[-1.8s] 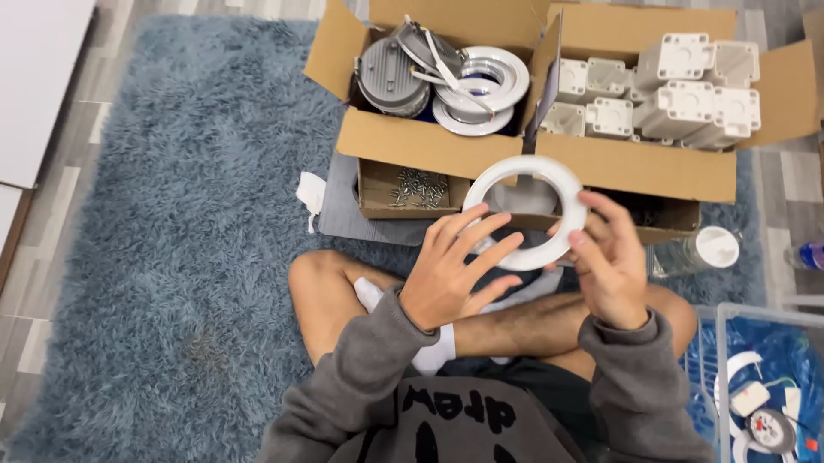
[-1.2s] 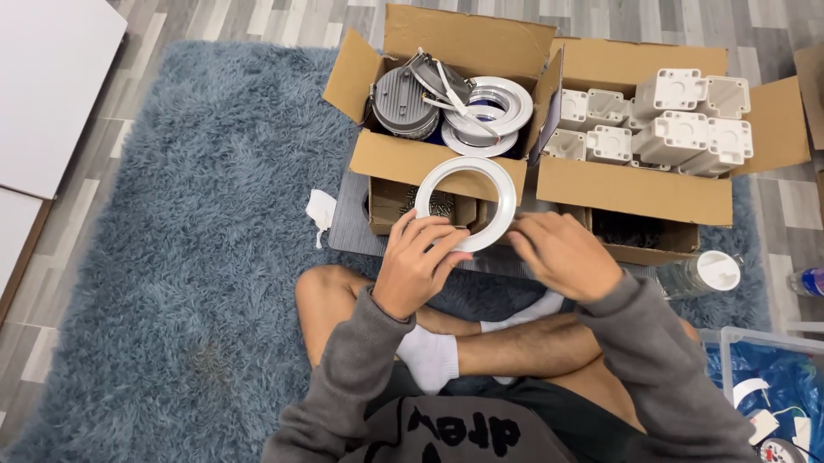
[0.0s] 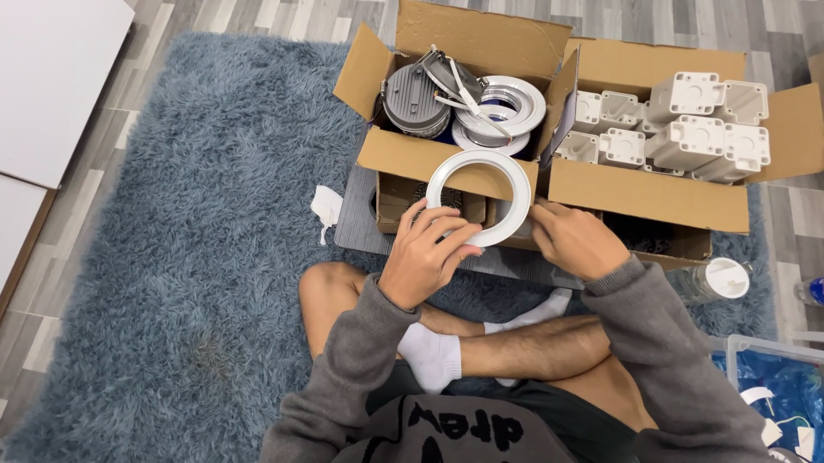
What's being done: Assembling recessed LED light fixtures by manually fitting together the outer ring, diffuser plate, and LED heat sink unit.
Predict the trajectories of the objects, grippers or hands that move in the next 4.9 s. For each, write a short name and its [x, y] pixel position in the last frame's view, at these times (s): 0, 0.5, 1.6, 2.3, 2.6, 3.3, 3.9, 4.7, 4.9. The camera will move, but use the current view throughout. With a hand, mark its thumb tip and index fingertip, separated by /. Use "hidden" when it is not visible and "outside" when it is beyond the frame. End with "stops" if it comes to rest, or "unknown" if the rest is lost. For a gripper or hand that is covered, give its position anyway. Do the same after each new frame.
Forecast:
white outer ring: [478, 198] [490, 203] [533, 200] stops
frosted diffuser plate: hidden [563, 234] [573, 248] [528, 197] [528, 197] [530, 205] stops
grey LED heat sink with white cable: [452, 77] [452, 77] [452, 77] [452, 77] [452, 77] [452, 77] [454, 82] [424, 7] [479, 99]
left hand: [480, 247]/[480, 227] [486, 250]/[488, 229] [552, 285]/[558, 228] [531, 232]/[526, 184] [535, 234]/[525, 187] [467, 148]/[462, 108] [455, 120]/[448, 59] [441, 40]/[384, 20] [474, 153]/[432, 109]
right hand: [535, 220]/[534, 215] [604, 244]/[590, 238] [608, 270]/[617, 253] [620, 269]/[595, 262] [628, 269]/[592, 264] [609, 272]/[586, 265] [605, 273]/[580, 268] [592, 268]/[578, 263] [613, 264]/[596, 255]

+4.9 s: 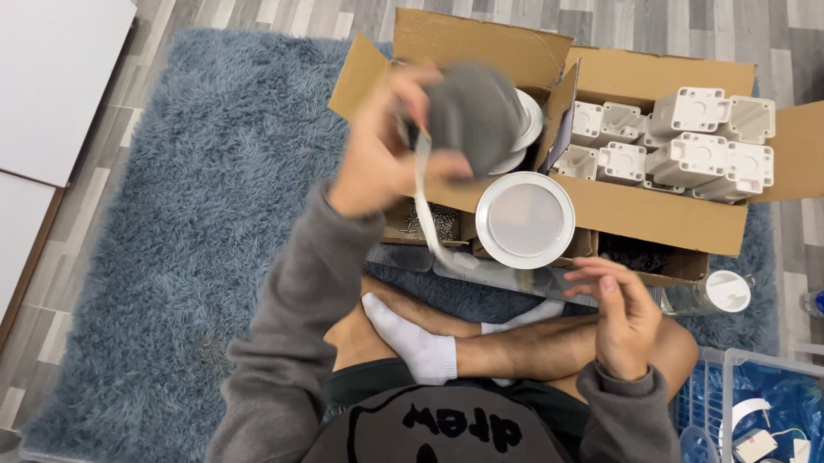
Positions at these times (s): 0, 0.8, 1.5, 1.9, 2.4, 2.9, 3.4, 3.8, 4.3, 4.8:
white outer ring: [525, 220] [525, 220] [525, 220] [525, 220] [525, 220] [525, 220] [525, 220] [525, 220] [552, 234] [545, 317]
grey LED heat sink with white cable: [466, 120] [531, 219] [530, 215] [533, 217] [533, 213] [530, 215] [532, 217] [533, 217] [546, 238] [512, 318]
left hand: [462, 173]/[417, 127] [520, 231]/[512, 179] [521, 222]/[522, 182] [520, 225]/[521, 185] [498, 232]/[519, 184] [493, 227]/[521, 182] [498, 228]/[517, 194] [528, 259]/[556, 187] [544, 274]/[568, 201] [522, 369]/[527, 275]
right hand: [607, 280]/[591, 270] [567, 224]/[578, 196] [550, 222]/[562, 198] [548, 224]/[561, 199] [546, 224]/[561, 197] [545, 225]/[559, 199] [546, 226]/[560, 198] [542, 226]/[558, 200] [556, 239]/[597, 204] [528, 390]/[565, 265]

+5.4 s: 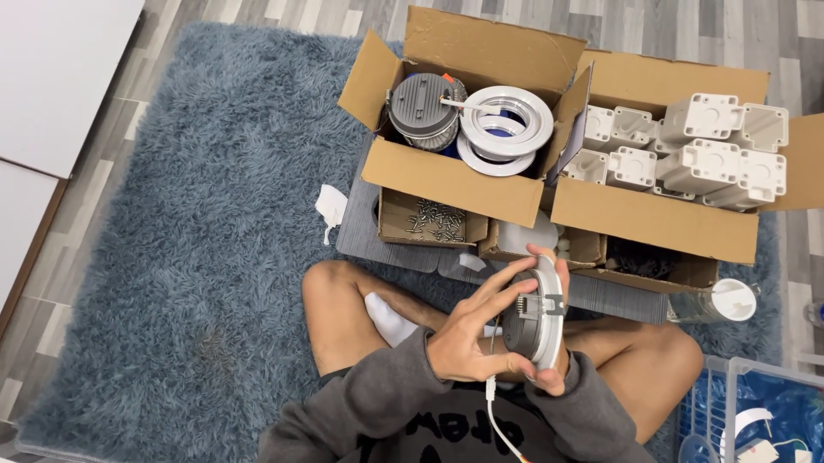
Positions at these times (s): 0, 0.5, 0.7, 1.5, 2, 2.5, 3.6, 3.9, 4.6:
white outer ring: [550, 315] [527, 314] [521, 319] [519, 318] [529, 318] [581, 351] outside outside [782, 393]
frosted diffuser plate: hidden hidden hidden hidden hidden hidden outside outside [784, 393]
grey LED heat sink with white cable: [521, 318] [503, 317] [496, 325] [499, 321] [503, 327] [536, 356] outside hidden hidden
left hand: [534, 375]/[537, 285] [522, 355]/[519, 280] [522, 370]/[511, 288] [509, 351]/[514, 280] [518, 368]/[515, 288] [550, 400]/[560, 322] [485, 329]/[489, 316] [477, 330]/[481, 317] [469, 327]/[472, 313]
right hand: [522, 375]/[548, 261] [552, 373]/[564, 289] [562, 376]/[571, 293] [519, 358]/[525, 255] [527, 360]/[528, 259] [570, 334]/[528, 316] outside [792, 451]/[775, 452] [805, 417]/outside

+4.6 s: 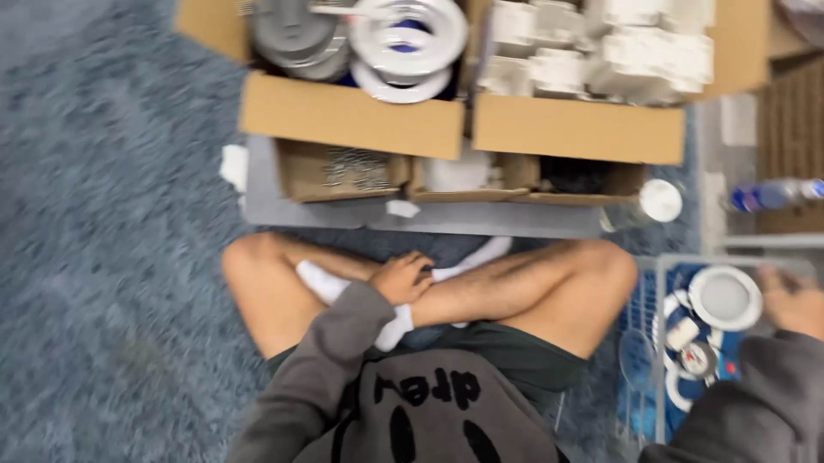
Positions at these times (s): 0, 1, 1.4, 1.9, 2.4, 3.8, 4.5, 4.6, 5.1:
white outer ring: [408, 31] [377, 30] [389, 63] [411, 131] [345, 114] [374, 133] [406, 134] [414, 135] [414, 135]
frosted diffuser plate: hidden hidden hidden hidden hidden [437, 163] [513, 162] [502, 159] [442, 167]
left hand: [429, 279]/[430, 263] [445, 274]/[445, 257] [442, 276]/[443, 260] [442, 198]/[389, 112] [391, 168]/[324, 92] [417, 189]/[362, 113] [447, 187]/[392, 111] [455, 192]/[400, 112] [457, 212]/[447, 134]
right hand: [764, 265]/[783, 277] [374, 76]/[356, 69] [448, 58]/[420, 50] [458, 102]/[447, 72] [452, 164]/[438, 153] [470, 156]/[450, 163] [556, 167]/[568, 155] [544, 164]/[555, 144] [484, 174]/[489, 149]

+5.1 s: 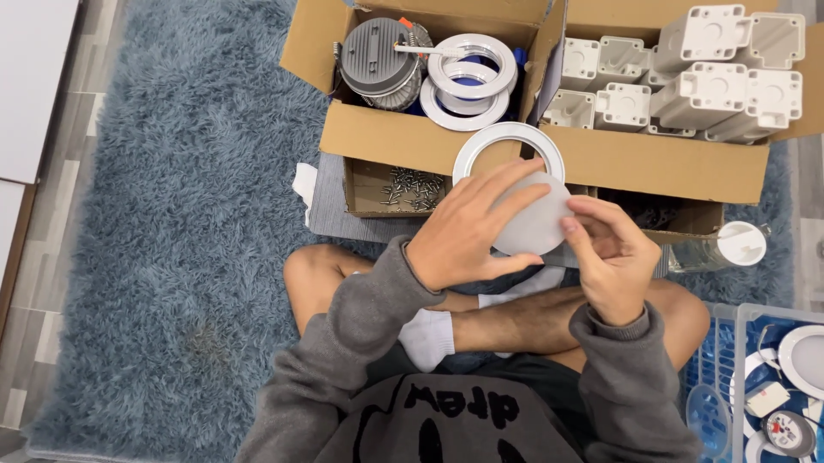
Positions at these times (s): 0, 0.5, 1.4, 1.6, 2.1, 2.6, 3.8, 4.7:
frosted diffuser plate: [528, 213] [514, 176] [505, 181] [505, 181] [505, 181] hidden hidden hidden
grey LED heat sink with white cable: [377, 53] [377, 53] [377, 53] [381, 58] [382, 55] [515, 192] [514, 177] [515, 185]
left hand: [533, 259]/[544, 187] [521, 217]/[531, 149] [425, 101]/[388, 16] [396, 102]/[380, 10] [396, 108]/[379, 11] [501, 248]/[523, 148] [508, 209]/[512, 141] [507, 219]/[511, 154]
right hand: [565, 227]/[575, 204] [610, 209]/[588, 195] [612, 233]/[586, 222] [602, 237]/[578, 227] [601, 211]/[584, 202] [581, 205]/[587, 165] [546, 187]/[549, 153] [540, 200]/[549, 161]

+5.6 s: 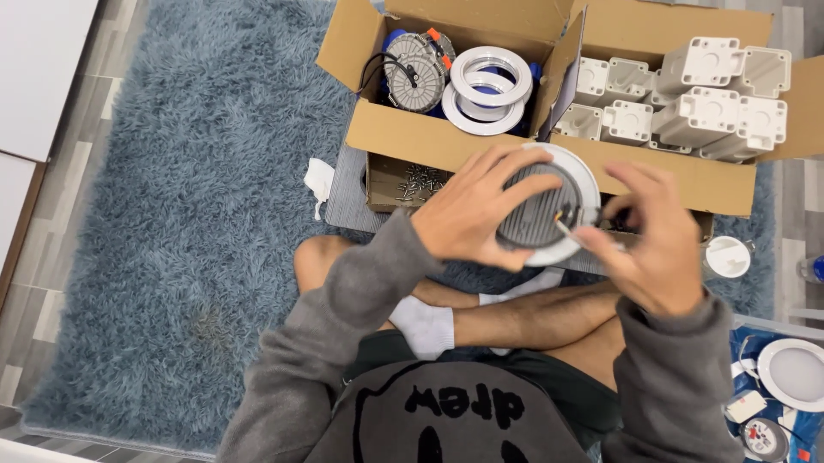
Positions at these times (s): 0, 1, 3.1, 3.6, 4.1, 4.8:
white outer ring: [551, 203] [527, 297] [574, 304] [573, 297] [589, 307] outside
grey LED heat sink with white cable: [536, 206] [507, 300] [554, 297] [555, 289] [572, 297] hidden
left hand: [529, 248]/[554, 181] [518, 352]/[517, 262] [333, 128]/[402, 97] unknown
right hand: [571, 232]/[612, 167] [516, 365]/[545, 235] [574, 282]/[568, 258] [574, 275]/[569, 253] [582, 297]/[586, 262] outside

